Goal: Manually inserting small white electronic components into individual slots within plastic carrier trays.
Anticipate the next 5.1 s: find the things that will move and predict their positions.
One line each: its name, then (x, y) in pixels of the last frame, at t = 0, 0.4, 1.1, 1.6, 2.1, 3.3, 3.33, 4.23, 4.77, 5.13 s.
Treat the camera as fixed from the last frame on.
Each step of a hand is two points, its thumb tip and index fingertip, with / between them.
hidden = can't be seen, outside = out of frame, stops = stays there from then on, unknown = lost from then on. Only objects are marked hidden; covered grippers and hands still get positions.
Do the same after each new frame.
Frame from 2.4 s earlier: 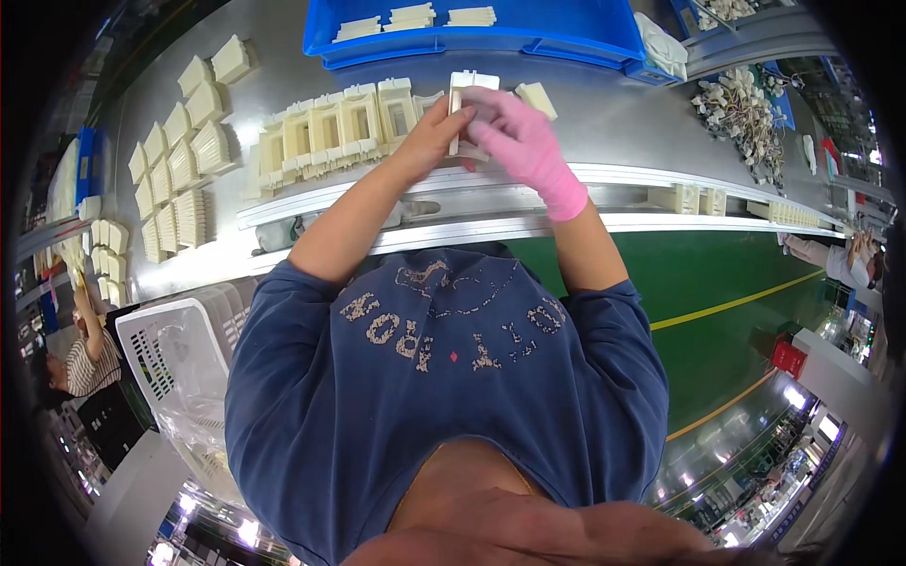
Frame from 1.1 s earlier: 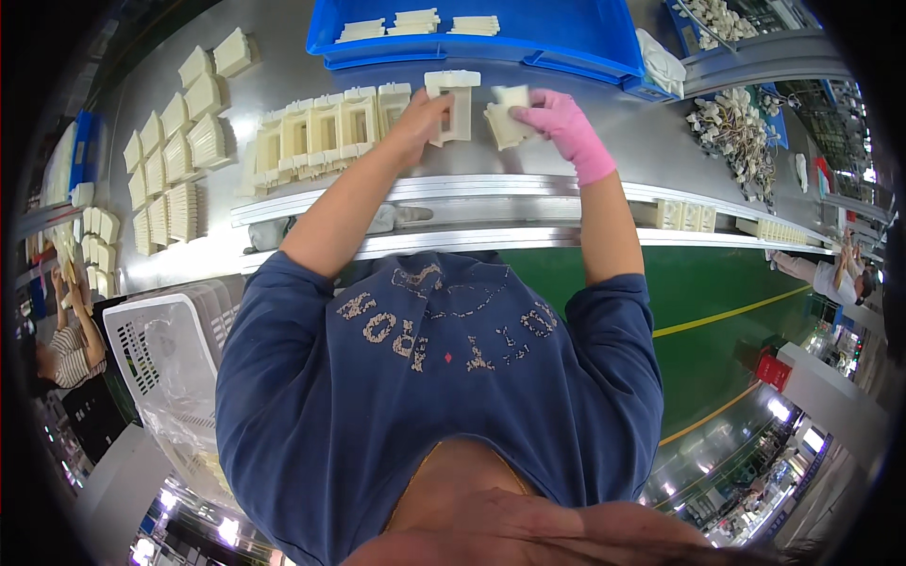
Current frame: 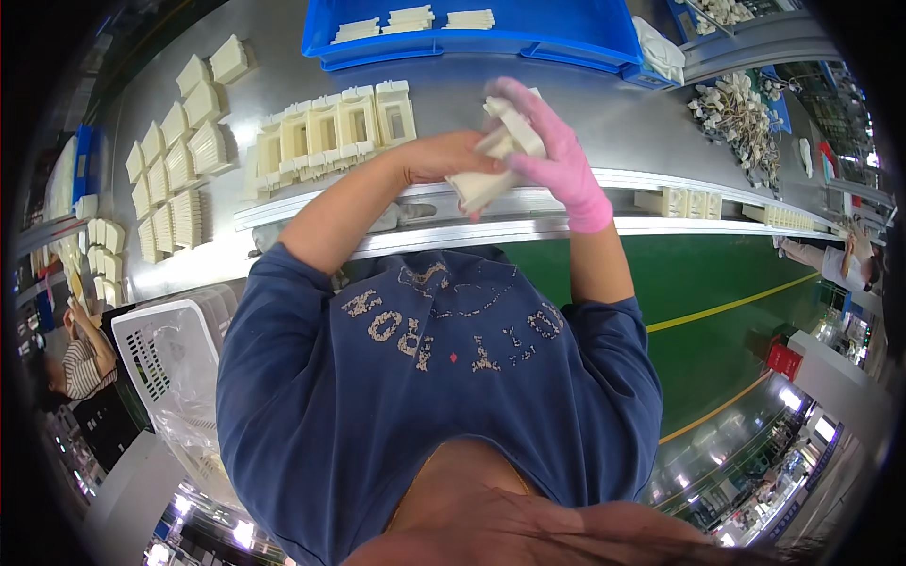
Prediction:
white plastic carrier frame: (395, 115) (395, 115) (453, 103) (471, 95) (492, 125) hidden hidden hidden hidden hidden
white plastic carrier frame: hidden hidden (396, 124) (396, 124) (396, 124) (475, 113) (476, 113) (458, 93) (462, 107) (528, 198)
white flat plastic insert: hidden (526, 108) (499, 109) (472, 108) (488, 123) hidden hidden hidden hidden hidden
white flat plastic insert: hidden hidden hidden hidden hidden (499, 114) (500, 114) (461, 103) (465, 110) (525, 200)
left hand: (497, 150)/(502, 154) (384, 96)/(390, 74) (451, 88)/(450, 91) (452, 91)/(466, 83) (492, 123)/(500, 125) (485, 110)/(460, 109) (490, 114)/(463, 114) (441, 86)/(456, 83) (469, 105)/(477, 102) (457, 148)/(474, 139)
right hand: (512, 146)/(512, 85) (588, 151)/(601, 133) (506, 107)/(510, 104) (476, 117)/(490, 82) (510, 121)/(518, 68) (522, 115)/(529, 91) (522, 115)/(529, 91) (463, 110)/(477, 78) (482, 123)/(481, 81) (534, 176)/(530, 135)

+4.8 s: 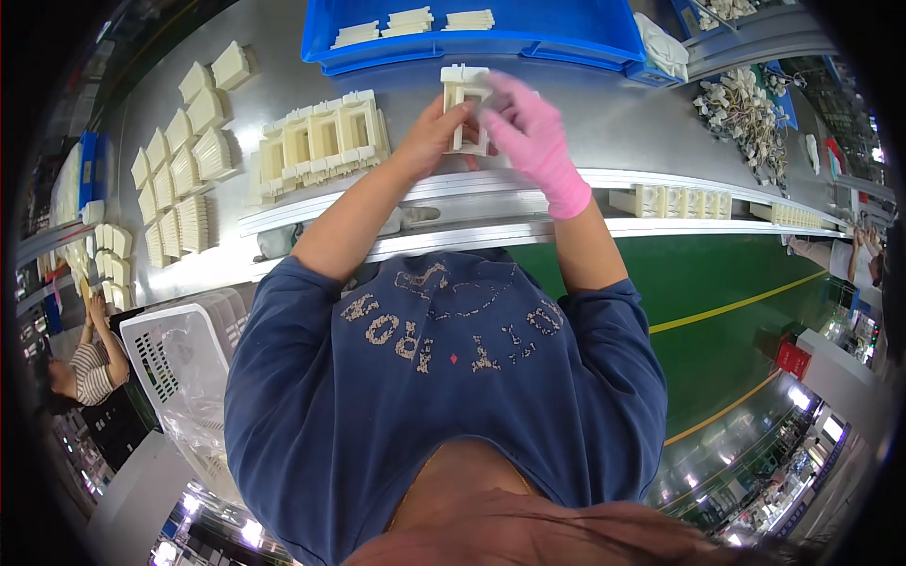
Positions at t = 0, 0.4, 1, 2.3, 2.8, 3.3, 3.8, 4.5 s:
white plastic carrier frame: (466, 109) (532, 201) hidden hidden hidden hidden hidden hidden
white plastic carrier frame: (364, 126) (364, 126) (414, 110) (461, 113) hidden hidden hidden hidden
white plastic carrier frame: hidden hidden hidden (368, 134) (368, 134) (417, 89) (448, 103) (460, 107)
white flat plastic insert: (469, 112) (529, 203) hidden hidden hidden hidden hidden hidden
white flat plastic insert: (536, 110) (536, 110) (525, 104) (462, 119) hidden hidden hidden hidden
white flat plastic insert: hidden hidden hidden (535, 108) (535, 108) (535, 108) (492, 108) (461, 116)
left hand: (473, 107)/(482, 103) (462, 150)/(479, 140) (409, 100)/(412, 95) (462, 107)/(467, 99) (390, 99)/(391, 79) (417, 67)/(430, 40) (444, 93)/(449, 91) (453, 96)/(466, 91)
right hand: (486, 125)/(484, 82) (539, 179)/(535, 137) (532, 113)/(537, 99) (474, 134)/(472, 87) (574, 187)/(583, 154) (553, 112)/(553, 93) (498, 103)/(501, 106) (467, 131)/(468, 91)

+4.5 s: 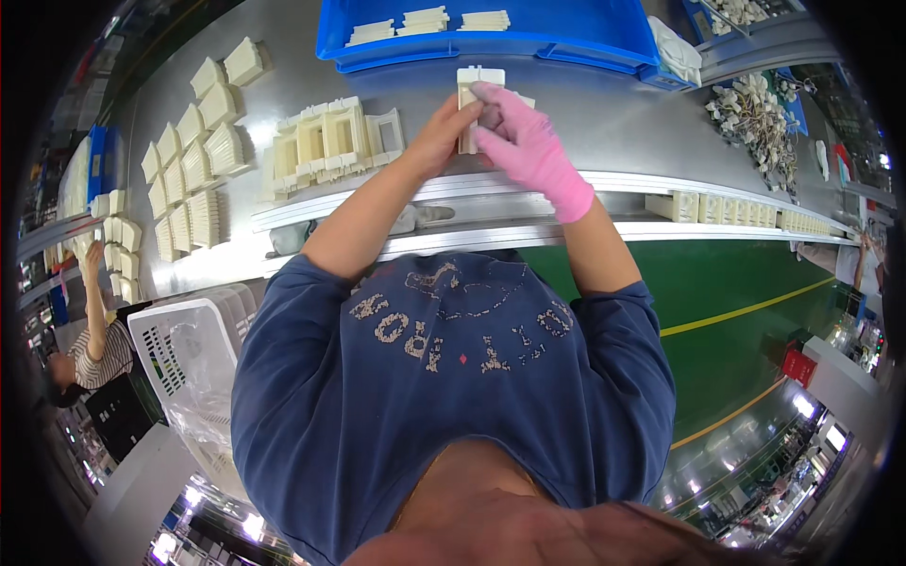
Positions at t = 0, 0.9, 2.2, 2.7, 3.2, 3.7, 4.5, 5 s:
white plastic carrier frame: (384, 136) (398, 144) (473, 96) (472, 97) (496, 187) hidden hidden hidden
white plastic carrier frame: (344, 136) (344, 136) (344, 136) (344, 136) (344, 136) (344, 136) (470, 103) (472, 102)
white flat plastic insert: hidden (524, 113) (473, 106) (474, 109) (492, 188) hidden hidden hidden
white flat plastic insert: hidden hidden hidden hidden (522, 113) (522, 113) (478, 115) (465, 111)
left hand: (470, 95)/(482, 90) (404, 130)/(414, 127) (452, 87)/(470, 79) (461, 88)/(474, 79) (498, 182)/(509, 176) (340, 143)/(362, 144) (455, 96)/(463, 94) (448, 93)/(464, 85)
right hand: (484, 130)/(486, 90) (537, 115)/(551, 108) (478, 119)/(493, 80) (484, 118)/(491, 80) (524, 182)/(506, 120) (559, 133)/(569, 117) (478, 119)/(484, 124) (471, 119)/(478, 83)

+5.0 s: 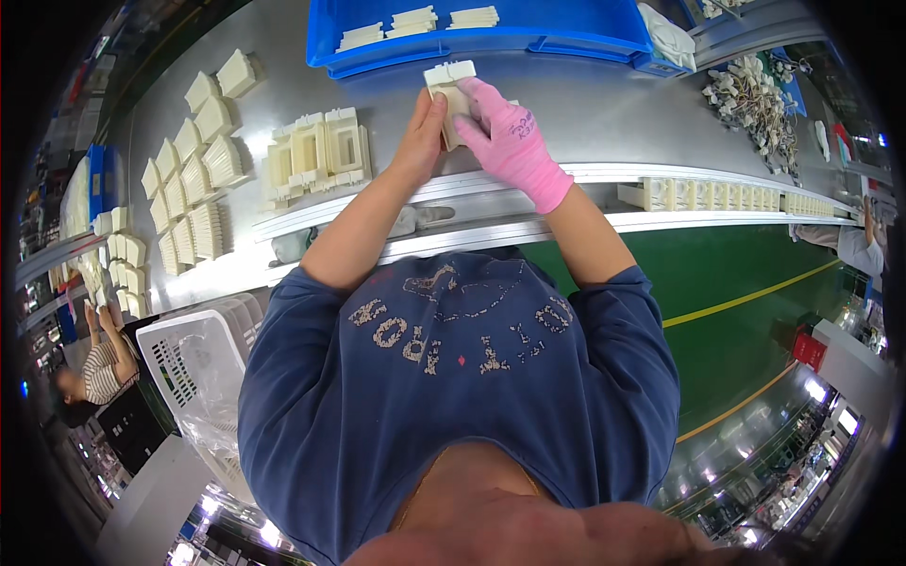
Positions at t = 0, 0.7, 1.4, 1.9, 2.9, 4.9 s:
white plastic carrier frame: (453, 103) (555, 196) hidden hidden hidden hidden
white plastic carrier frame: (344, 143) (344, 143) (402, 86) (450, 93) (543, 187) hidden
white flat plastic insert: (456, 110) (558, 199) hidden hidden hidden hidden
white flat plastic insert: hidden (508, 119) (496, 108) (453, 105) (522, 188) hidden
left hand: (439, 93)/(454, 85) (394, 116)/(398, 94) (404, 67)/(409, 65) (436, 89)/(452, 80) (488, 160)/(500, 153) unknown
right hand: (463, 118)/(468, 81) (568, 176)/(566, 153) (503, 112)/(509, 105) (462, 101)/(471, 76) (530, 173)/(534, 130) (406, 135)/(392, 110)

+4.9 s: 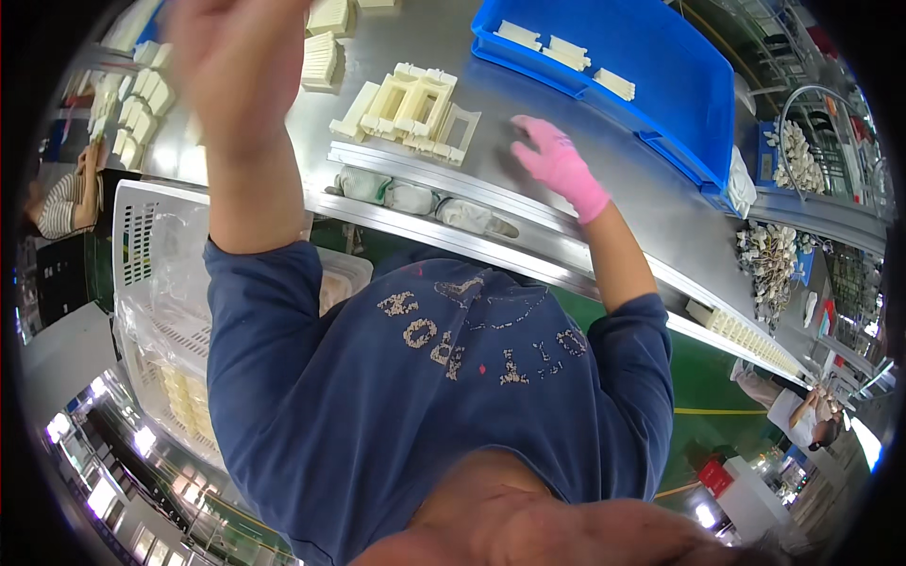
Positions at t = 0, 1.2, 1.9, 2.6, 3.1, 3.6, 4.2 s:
stack of white plastic inserts: (320, 61) (336, 62) (547, 91) (564, 163) stops
stack of white plastic inserts: outside outside outside outside outside (414, 7) (598, 109)
right hand: (519, 146)/(518, 117) (523, 113)/(522, 118) (539, 98)/(570, 71) (590, 159)/(618, 144) (637, 149)/(659, 147) (620, 162)/(634, 149) (648, 135)/(636, 125)

